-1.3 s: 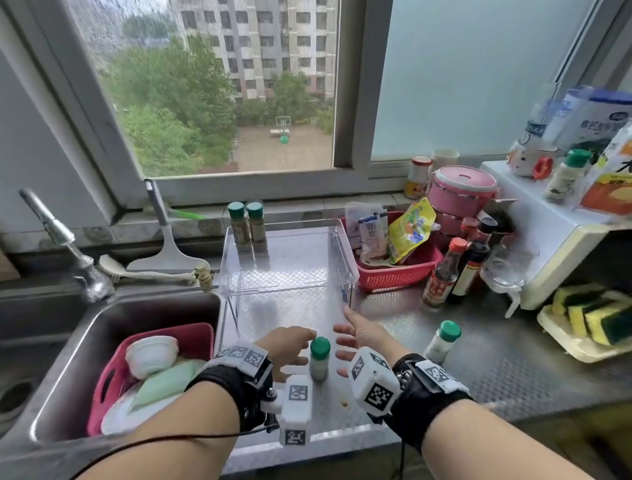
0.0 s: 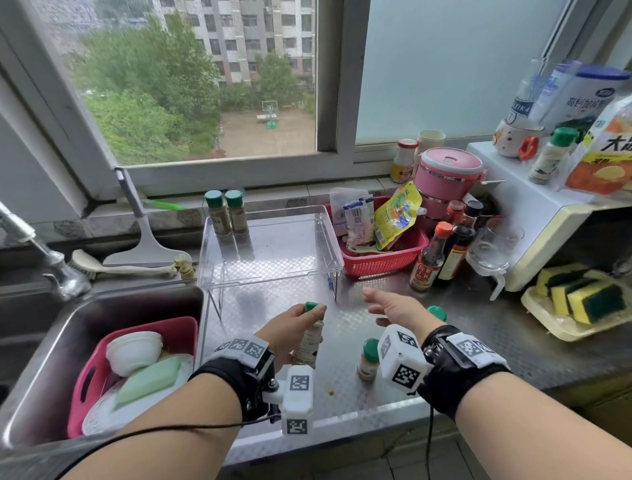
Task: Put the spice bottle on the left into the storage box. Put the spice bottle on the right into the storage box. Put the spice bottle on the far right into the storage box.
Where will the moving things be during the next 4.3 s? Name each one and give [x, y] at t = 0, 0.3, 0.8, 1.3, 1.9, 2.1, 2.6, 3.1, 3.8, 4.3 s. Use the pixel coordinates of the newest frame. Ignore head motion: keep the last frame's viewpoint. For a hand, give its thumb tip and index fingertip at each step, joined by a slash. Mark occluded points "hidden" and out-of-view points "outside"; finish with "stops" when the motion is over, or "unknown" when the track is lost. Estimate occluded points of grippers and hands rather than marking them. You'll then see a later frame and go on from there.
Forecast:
green-capped spice bottle with pale contents: [310, 335] [319, 337] [317, 337] [310, 312] [262, 238] [257, 212] [252, 192] [252, 207] stops
green-capped spice bottle with brown contents: [368, 360] [368, 360] [369, 353] [340, 313] [300, 244] [294, 221] [278, 199] [271, 208] stops
left hand: [326, 305]/[325, 314] [334, 306]/[333, 318] [331, 314]/[328, 319] [324, 291]/[318, 295] [268, 223]/[266, 214] [259, 198]/[255, 189] [255, 187]/[256, 175] [252, 201]/[254, 191] [261, 184]/[260, 173] [331, 216]/[332, 214]
right hand: [363, 289]/[363, 302] [363, 360]/[376, 329] [362, 348]/[363, 340] [337, 286]/[339, 297] [294, 218]/[300, 222] [284, 199]/[293, 198] [270, 191]/[276, 182] [263, 201]/[269, 191] [276, 189]/[287, 183] [348, 228]/[354, 228]

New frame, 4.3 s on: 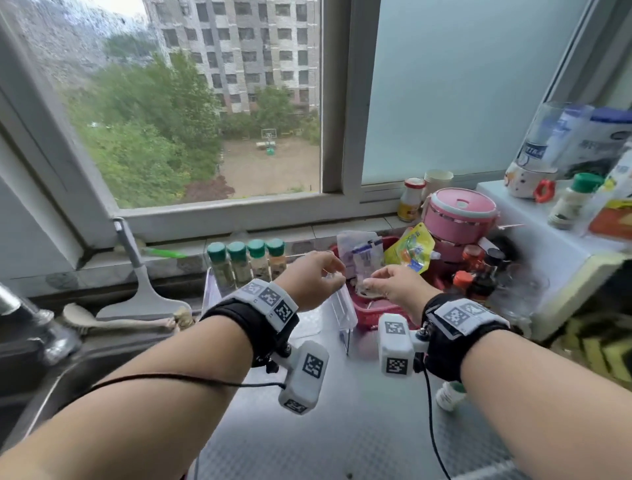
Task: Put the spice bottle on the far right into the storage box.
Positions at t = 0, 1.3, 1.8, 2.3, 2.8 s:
green-capped spice bottle with white label: [450, 395] [415, 368] [348, 306] [305, 276] [296, 254]
left hand: [345, 276]/[344, 270] [396, 364]/[386, 345] [354, 332]/[346, 327] [285, 296]/[278, 289] [252, 276]/[257, 272]
right hand: [362, 284]/[368, 283] [424, 331]/[431, 355] [349, 294]/[351, 303] [299, 276]/[304, 263] [287, 257]/[296, 246]

